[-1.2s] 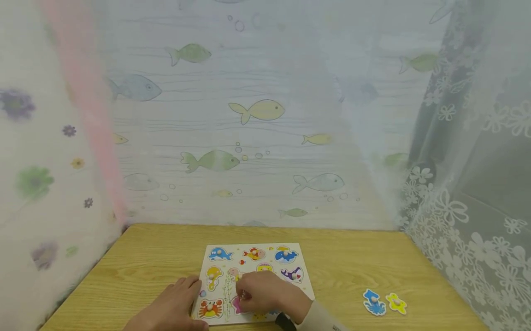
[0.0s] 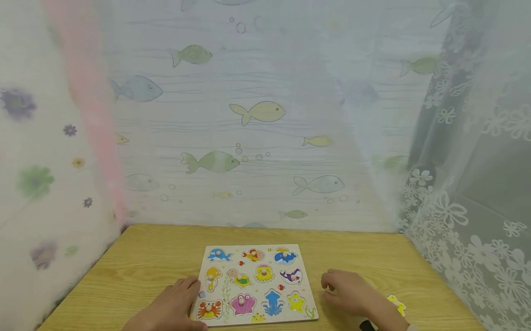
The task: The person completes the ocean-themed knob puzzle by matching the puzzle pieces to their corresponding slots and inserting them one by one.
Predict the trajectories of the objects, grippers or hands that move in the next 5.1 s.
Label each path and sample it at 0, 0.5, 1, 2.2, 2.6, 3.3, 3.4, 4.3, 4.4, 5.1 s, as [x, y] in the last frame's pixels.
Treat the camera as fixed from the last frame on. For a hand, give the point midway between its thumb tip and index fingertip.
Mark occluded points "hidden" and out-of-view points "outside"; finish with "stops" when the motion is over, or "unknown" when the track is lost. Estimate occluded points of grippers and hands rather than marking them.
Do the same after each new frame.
blue squid puzzle piece: [373, 304] [373, 304] [373, 304] [370, 305] [352, 298] [313, 292] [309, 292] [274, 302] stops
right hand: [321, 293] [349, 292] [358, 298] [362, 300] [345, 294] [309, 287] [303, 288] [269, 298] [268, 298] [265, 301]

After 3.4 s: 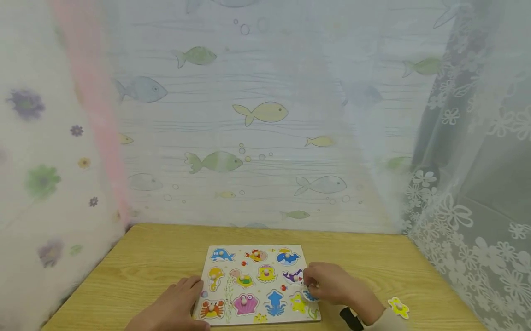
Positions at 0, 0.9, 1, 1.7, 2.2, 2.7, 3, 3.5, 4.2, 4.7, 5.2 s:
blue squid puzzle piece: [311, 292] [276, 302] stops
right hand: [306, 288] [272, 298] [271, 299] [268, 301] [269, 300] [269, 301] [268, 301] [271, 298] [336, 288] [371, 289] [385, 296]

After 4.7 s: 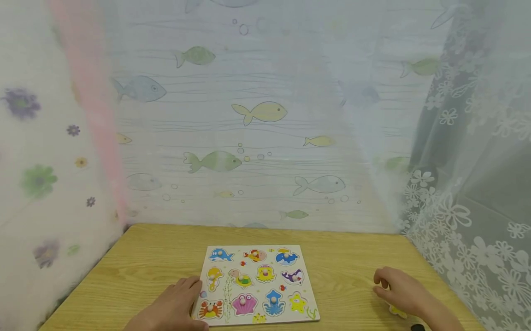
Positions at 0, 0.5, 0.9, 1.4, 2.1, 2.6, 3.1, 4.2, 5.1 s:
yellow starfish puzzle piece: [397, 309] [397, 309] [395, 307] [396, 307] [385, 301] [352, 290] [325, 287] [297, 301] [297, 303]
right hand: [370, 289] [384, 295] [392, 303] [396, 306] [383, 300] [348, 289] [322, 286] [294, 299] [291, 302]

